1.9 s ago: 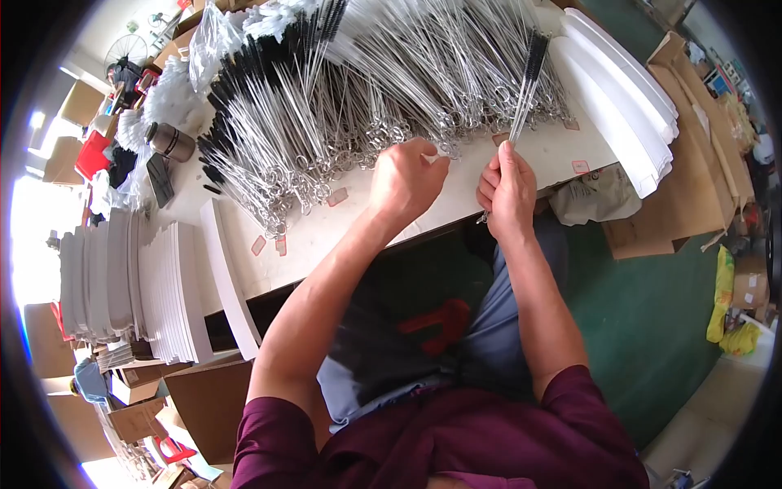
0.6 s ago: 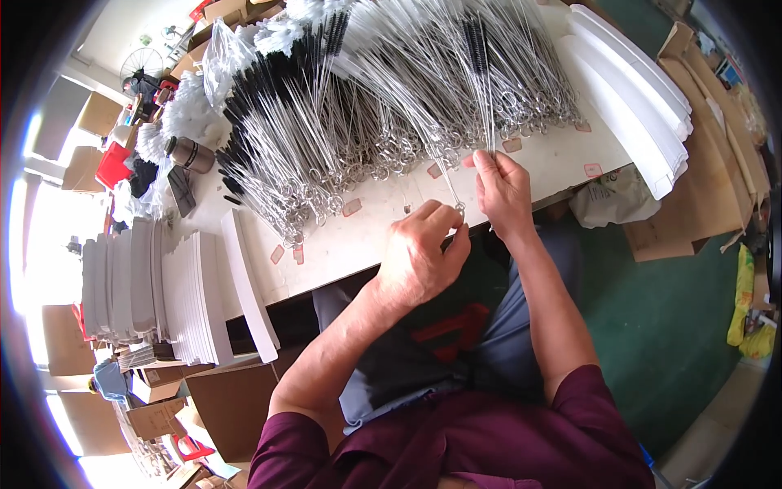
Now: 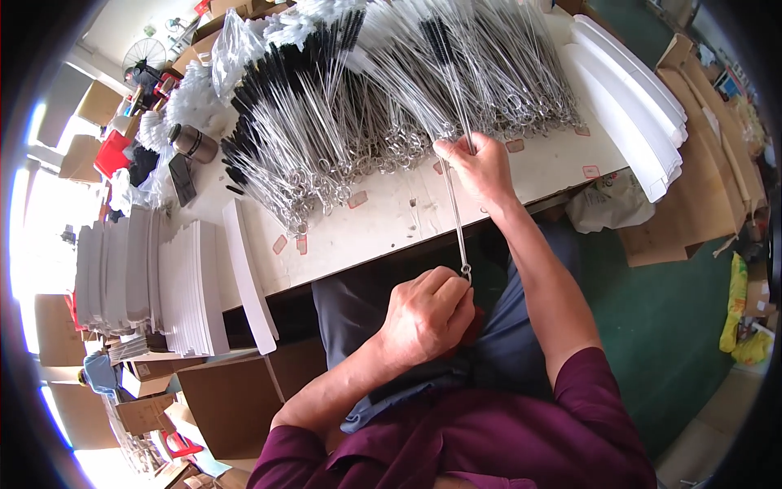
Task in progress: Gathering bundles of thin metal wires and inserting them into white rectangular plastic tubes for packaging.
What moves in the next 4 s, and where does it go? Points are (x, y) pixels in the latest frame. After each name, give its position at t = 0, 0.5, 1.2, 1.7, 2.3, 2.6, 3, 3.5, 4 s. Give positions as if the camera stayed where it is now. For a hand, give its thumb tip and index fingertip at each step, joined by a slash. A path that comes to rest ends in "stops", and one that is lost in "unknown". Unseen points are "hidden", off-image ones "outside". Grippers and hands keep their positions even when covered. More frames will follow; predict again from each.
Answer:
bundle of black-bristled wire brushes: (458, 100) (469, 97) (449, 115) (365, 217) (386, 240) (381, 237) (388, 241) (387, 254) (383, 268)
bundle of white-bristled wire brushes: (448, 183) (420, 240) (339, 292) (359, 257) (375, 248) (382, 243) (388, 247) (387, 258) (383, 272)
left hand: (467, 294)/(462, 292) (392, 357)/(386, 355) (232, 235)/(251, 245) (264, 188)/(276, 200) (302, 193)/(306, 198) (316, 210)/(311, 208) (306, 257)/(291, 240) (269, 281)/(247, 292) (237, 271)/(255, 268)
right hand: (437, 144)/(453, 158) (451, 135)/(461, 150) (462, 168)/(447, 173) (394, 252)/(379, 272) (417, 273)/(404, 287) (416, 276)/(402, 273) (421, 277)/(410, 279) (425, 286)/(415, 290) (419, 296)/(414, 304)

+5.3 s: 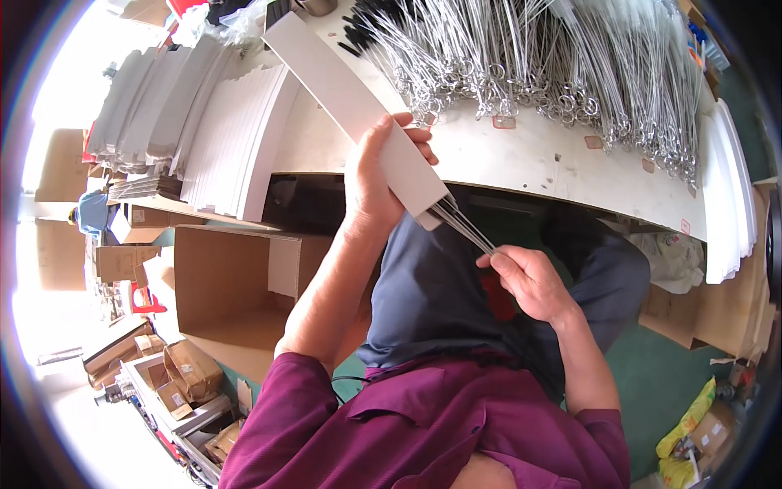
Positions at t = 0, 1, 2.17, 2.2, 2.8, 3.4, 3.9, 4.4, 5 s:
long white carton: (357, 116) (416, 229) (452, 267) (451, 267) (487, 251) (492, 251) (491, 252) (489, 251) (486, 258)
left hand: (383, 118)/(408, 117) (463, 269)/(490, 220) (477, 273)/(466, 237) (478, 273)/(467, 237) (481, 269)/(470, 233) (487, 271)/(479, 222) (487, 271)/(494, 229) (488, 271)/(484, 218) (488, 275)/(480, 235)
right hand: (493, 258)/(484, 265) (488, 260)/(487, 245) (525, 234)/(521, 228) (523, 235)/(520, 228) (492, 266)/(509, 225) (511, 254)/(501, 233) (511, 251)/(503, 241) (496, 257)/(499, 239) (488, 245)/(492, 248)

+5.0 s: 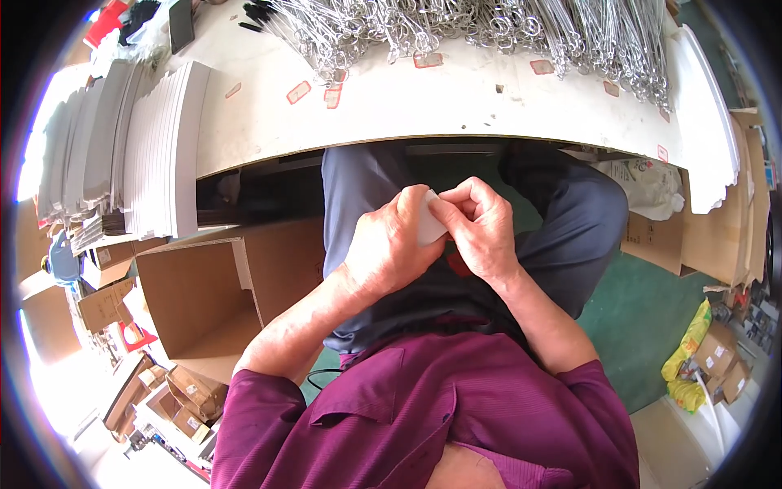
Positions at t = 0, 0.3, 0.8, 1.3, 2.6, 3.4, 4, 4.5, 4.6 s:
long white carton: (428, 220) (433, 217) (431, 220) (424, 216) (190, 139) stops
left hand: (443, 233)/(424, 191) (444, 232)/(427, 189) (445, 233)/(426, 191) (434, 232)/(417, 189) (231, 109)/(220, 91) (275, 98)/(270, 86) stops
right hand: (434, 201)/(440, 204) (445, 192)/(449, 199) (444, 204)/(447, 200) (429, 223)/(434, 191) (489, 106)/(490, 104) (688, 181)/(709, 169) (685, 176)/(704, 169) (691, 184)/(707, 176) (696, 188)/(712, 181)

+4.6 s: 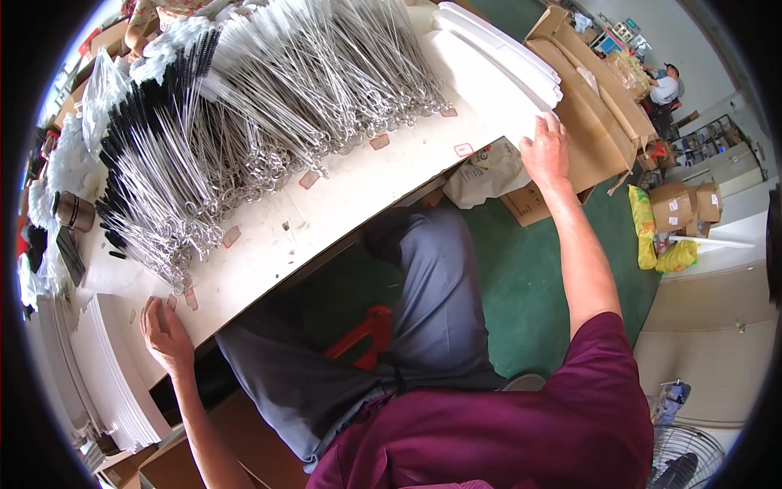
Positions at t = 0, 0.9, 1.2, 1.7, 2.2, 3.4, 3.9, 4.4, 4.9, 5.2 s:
long white carton: (495, 83) (249, 302) (237, 344) (237, 333) (241, 337) (250, 330) (251, 316) (245, 265) (249, 278) (247, 276)
left hand: (162, 310)/(155, 301) (282, 358)/(248, 321) (288, 338)/(259, 289) (271, 324)/(243, 282) (278, 326)/(252, 284) (290, 324)/(266, 286) (279, 327)/(247, 285) (248, 291)/(221, 262) (275, 299)/(229, 265) (247, 323)/(198, 294)
right hand: (525, 138)/(536, 117) (349, 289)/(316, 261) (320, 318)/(284, 298) (314, 279)/(304, 248) (304, 288)/(307, 270) (304, 304)/(277, 270) (301, 300)/(272, 266) (285, 254)/(257, 231) (284, 282)/(257, 247) (298, 267)/(274, 226)

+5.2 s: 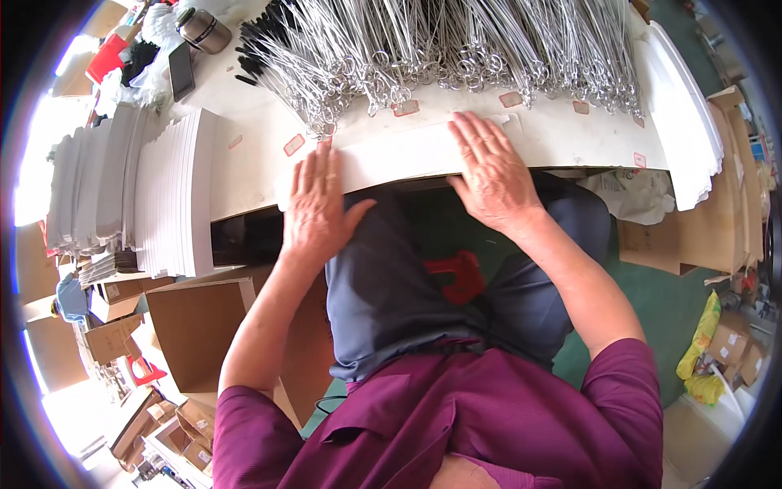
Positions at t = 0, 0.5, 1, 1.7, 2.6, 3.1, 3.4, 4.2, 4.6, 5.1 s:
long white carton: (397, 155) (405, 182) (386, 240) (406, 254) (400, 273) (406, 266) (414, 266) (409, 275) (410, 274) (407, 269)
left hand: (366, 200)/(333, 148) (340, 225)/(327, 189) (415, 248)/(399, 206) (426, 270)/(411, 212) (425, 272)/(413, 246) (427, 272)/(402, 231) (432, 277)/(407, 218) (411, 286)/(402, 251) (414, 287)/(406, 246) (416, 282)/(403, 239)
right hand: (453, 174)/(453, 124) (496, 175)/(490, 137) (466, 215)/(474, 178) (439, 244)/(437, 243) (426, 261)/(429, 232) (425, 245)/(415, 248) (420, 258)/(422, 253) (426, 247)/(432, 257) (428, 246)/(435, 256) (425, 259)/(424, 242)

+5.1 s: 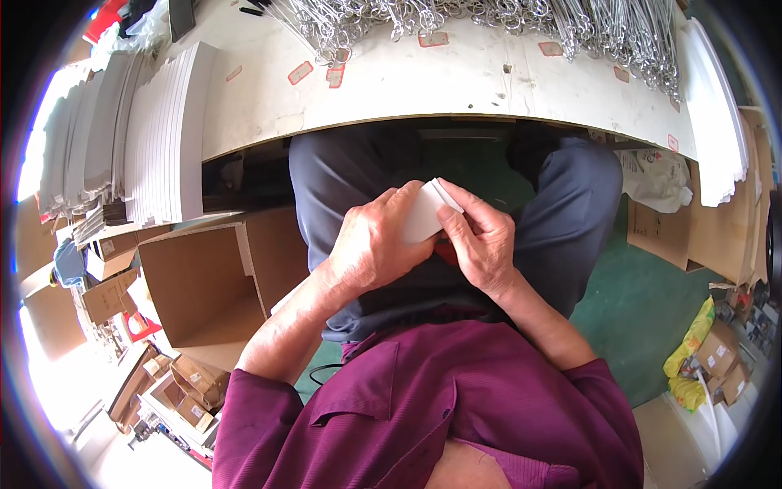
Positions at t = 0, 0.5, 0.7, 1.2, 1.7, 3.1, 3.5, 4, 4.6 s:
long white carton: (419, 218) (418, 216) (410, 208) (244, 183) (177, 127) stops
bundle of black-bristled wire brushes: hidden hidden hidden hidden hidden (220, 14) (169, 17) (111, 24) (291, 25)
left hand: (427, 233)/(417, 184) (425, 237)/(417, 189) (428, 225)/(414, 176) (296, 170)/(264, 145) (295, 55)/(269, 54) (218, 31)/(215, 35) (138, 26)/(146, 25) unknown
right hand: (441, 208)/(440, 188) (419, 229)/(433, 184) (429, 214)/(435, 180) (483, 125)/(489, 106) (498, 88)/(498, 80) (362, 86)/(348, 65) (321, 63)/(312, 34) (324, 60)/(311, 37) (363, 264)/(352, 222)

